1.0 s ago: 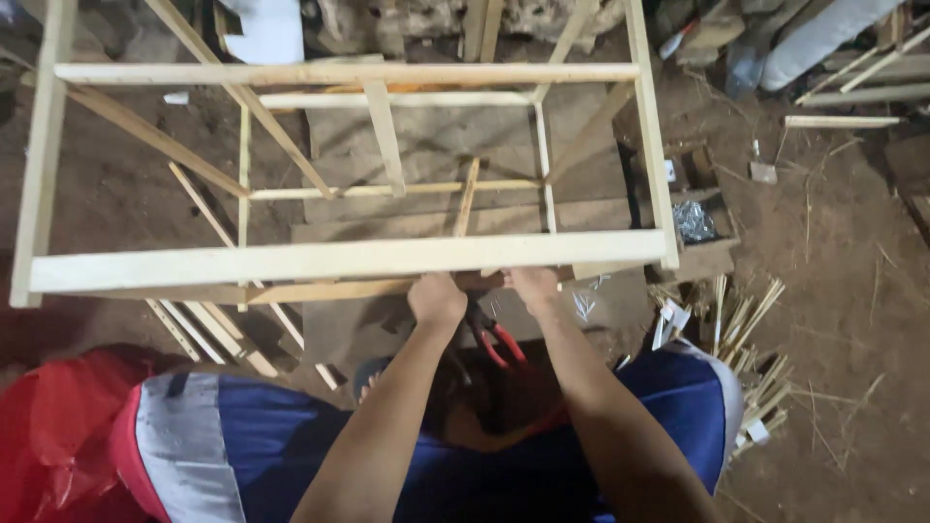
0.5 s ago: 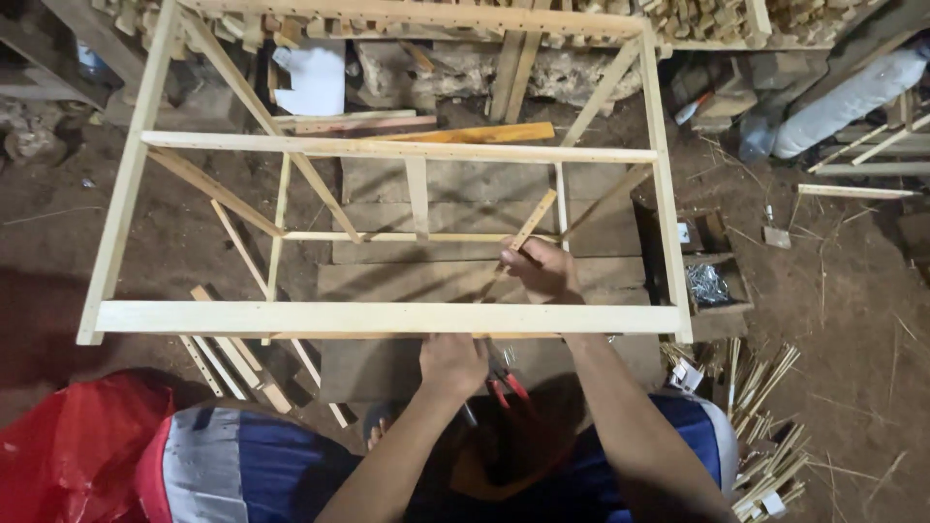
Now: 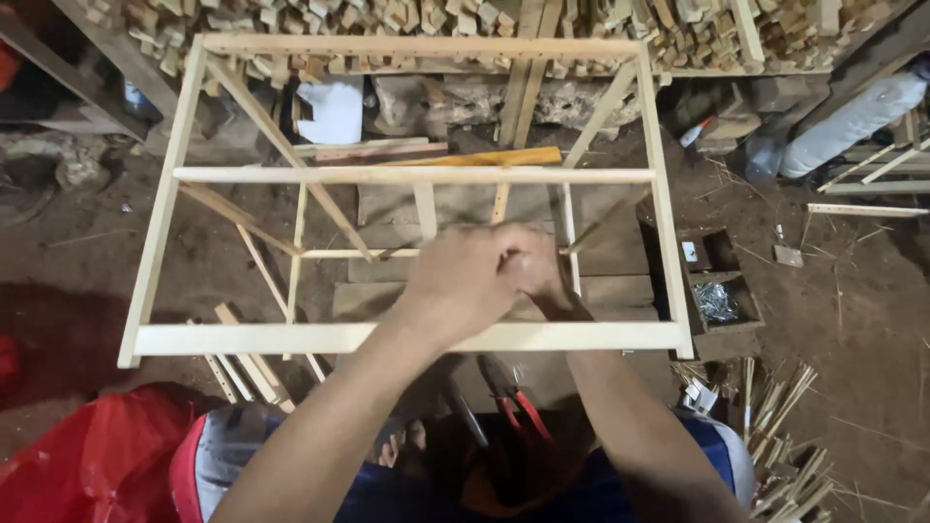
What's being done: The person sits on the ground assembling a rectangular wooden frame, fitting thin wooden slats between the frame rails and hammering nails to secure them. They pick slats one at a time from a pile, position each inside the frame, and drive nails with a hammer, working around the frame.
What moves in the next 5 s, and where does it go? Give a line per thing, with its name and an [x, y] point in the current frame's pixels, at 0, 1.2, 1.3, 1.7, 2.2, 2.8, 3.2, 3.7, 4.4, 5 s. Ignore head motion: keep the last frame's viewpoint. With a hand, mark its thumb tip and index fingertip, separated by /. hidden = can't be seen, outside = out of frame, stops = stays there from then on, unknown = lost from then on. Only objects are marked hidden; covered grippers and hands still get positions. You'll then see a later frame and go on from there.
small metal nail: hidden hidden hidden hidden hidden hidden hidden hidden [560, 224] [540, 160]
left hand: [521, 259]/[526, 265] [516, 178]/[513, 159] [514, 178]/[512, 163] [514, 170]/[511, 160] [520, 162]/[513, 160] [519, 173]/[522, 161] [514, 174]/[515, 163] [517, 175]/[516, 164] [517, 175]/[520, 162] [523, 168]/[530, 163]
right hand: [500, 260]/[499, 257] [522, 210]/[516, 209] [519, 209]/[514, 208] [516, 206]/[512, 204] [537, 344]/[535, 351] [525, 360]/[530, 357] [522, 362]/[524, 359] [515, 365]/[515, 360] [552, 228]/[549, 226] [541, 173]/[546, 150]

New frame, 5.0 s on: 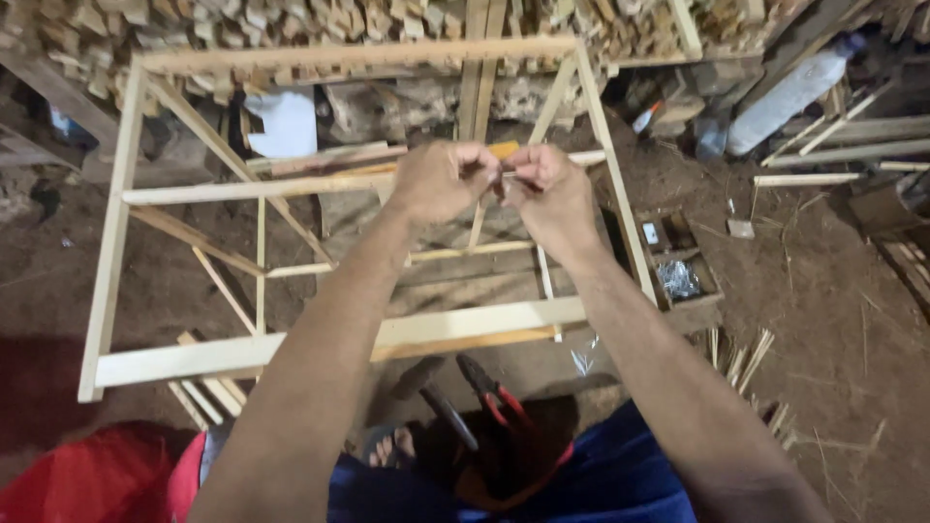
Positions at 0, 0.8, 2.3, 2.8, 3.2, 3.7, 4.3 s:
hammer with dark metal handle: [440, 405] [434, 397] [526, 162] [536, 156] [572, 123] [519, 172] [539, 163]
small metal nail: [506, 170] [483, 157] hidden hidden hidden hidden hidden
left hand: [490, 178]/[496, 173] [483, 152]/[488, 159] [481, 174]/[478, 169] [467, 184]/[465, 196] [481, 185]/[483, 177] [475, 187]/[473, 179] [470, 181]/[458, 193]
right hand: [508, 183]/[511, 161] [451, 429]/[449, 408] [536, 205]/[529, 156] [552, 201]/[546, 152] [568, 195]/[576, 121] [539, 212]/[539, 148] [544, 216]/[542, 162]

